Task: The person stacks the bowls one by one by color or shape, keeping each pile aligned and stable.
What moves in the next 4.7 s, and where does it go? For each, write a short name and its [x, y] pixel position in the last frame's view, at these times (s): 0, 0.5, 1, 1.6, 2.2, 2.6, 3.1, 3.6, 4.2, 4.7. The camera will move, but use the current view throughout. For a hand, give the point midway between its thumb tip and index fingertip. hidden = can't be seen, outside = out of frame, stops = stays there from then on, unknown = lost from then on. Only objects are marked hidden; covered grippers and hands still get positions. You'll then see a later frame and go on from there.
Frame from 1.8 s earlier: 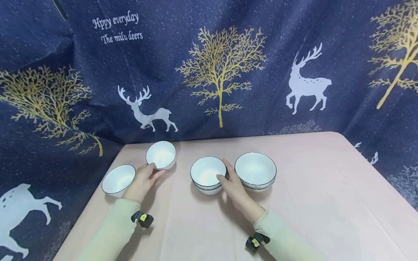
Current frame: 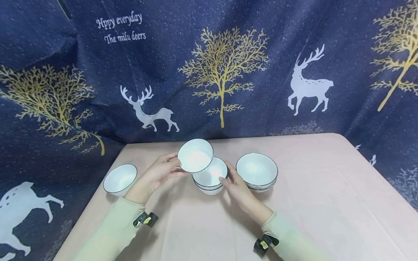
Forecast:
small white bowl with dark rim: [195, 157] [202, 161] [205, 164] [207, 166] [208, 168] stops
left hand: [182, 159] [187, 161] [190, 162] [191, 164] [192, 167] [195, 168] [193, 169] [180, 163] [117, 159] [107, 172]

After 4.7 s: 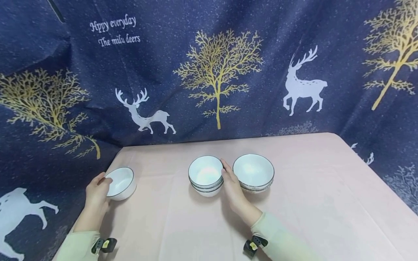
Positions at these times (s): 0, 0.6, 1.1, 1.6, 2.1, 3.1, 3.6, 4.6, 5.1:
small white bowl with dark rim: [120, 183] [120, 184] [118, 184] [118, 184] [122, 182] [138, 171] [149, 167] [184, 156] [196, 159]
left hand: [102, 175] [95, 180] [95, 188] [102, 191] [107, 189] [126, 174] [135, 170] [167, 158] [179, 159]

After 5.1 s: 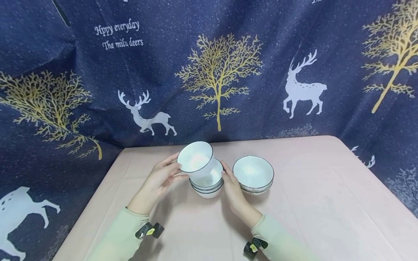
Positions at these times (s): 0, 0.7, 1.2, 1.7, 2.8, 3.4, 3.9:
small white bowl with dark rim: [196, 159] [202, 164] [205, 167] stops
left hand: [179, 160] [185, 162] [187, 164] stops

